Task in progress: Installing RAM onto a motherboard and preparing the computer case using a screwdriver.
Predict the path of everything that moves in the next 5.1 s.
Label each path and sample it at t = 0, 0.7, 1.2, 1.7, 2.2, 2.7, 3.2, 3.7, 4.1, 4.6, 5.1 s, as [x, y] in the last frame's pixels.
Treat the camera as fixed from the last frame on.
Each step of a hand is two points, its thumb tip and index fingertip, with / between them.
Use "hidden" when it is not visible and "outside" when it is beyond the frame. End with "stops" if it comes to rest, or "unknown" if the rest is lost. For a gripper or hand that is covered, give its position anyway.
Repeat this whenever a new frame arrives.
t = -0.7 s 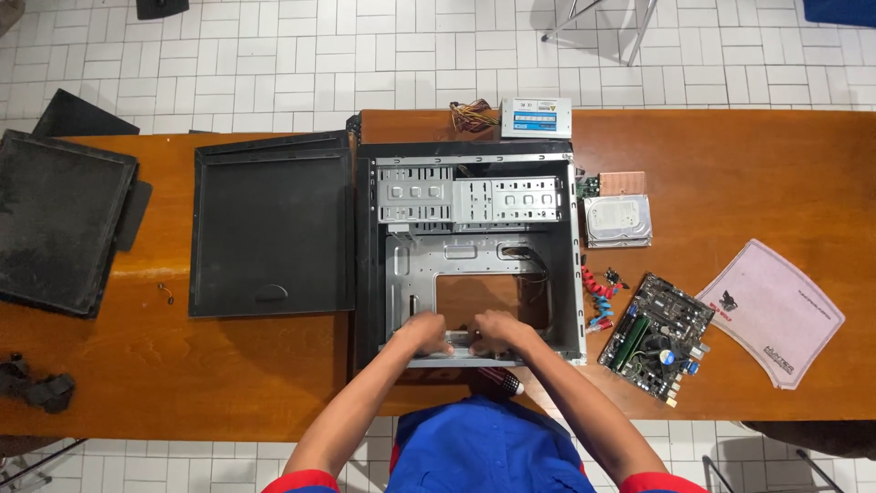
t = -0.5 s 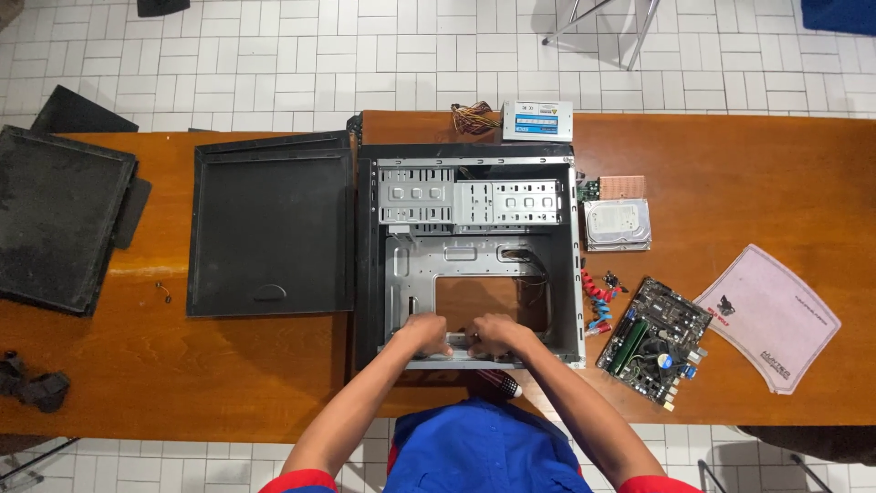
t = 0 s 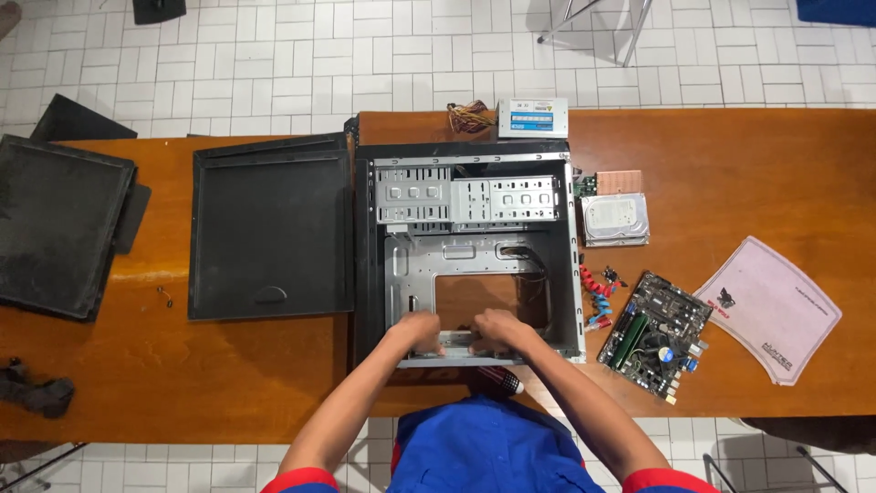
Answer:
left hand: [444, 355]/[431, 343] [443, 356]/[431, 346] [445, 354]/[437, 337] [444, 354]/[436, 338] [445, 351]/[439, 336] [447, 354]/[443, 348] [446, 353]/[447, 346] [447, 353]/[449, 350] stops

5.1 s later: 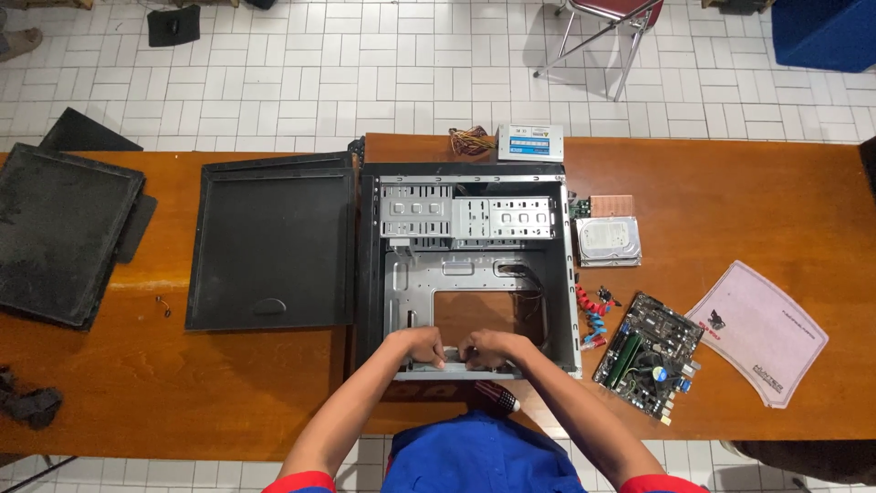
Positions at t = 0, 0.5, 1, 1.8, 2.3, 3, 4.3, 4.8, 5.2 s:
left hand: [444, 366]/[448, 364] [444, 364]/[447, 362] [443, 365]/[443, 361] [445, 382]/[433, 362] [443, 382]/[434, 363] [438, 378]/[433, 362] [434, 382]/[432, 360] stops
right hand: [467, 370]/[463, 363] [466, 371]/[456, 362] [461, 366]/[452, 360] [462, 356]/[463, 352] [452, 346]/[464, 355] [499, 376]/[493, 365] [495, 385]/[500, 375] [498, 386]/[499, 376] [498, 395]/[495, 372]

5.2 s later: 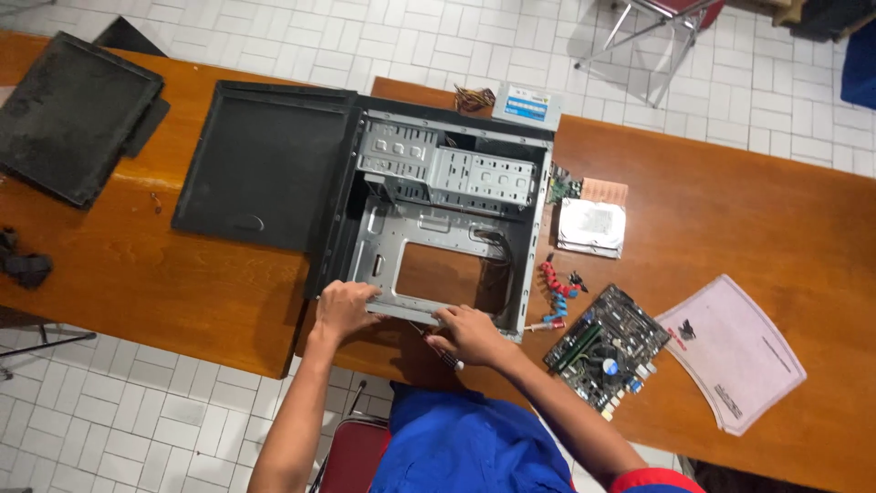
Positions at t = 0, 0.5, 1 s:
right hand: [432, 340]/[436, 320] [500, 127]/[507, 113] [497, 122]/[504, 93]

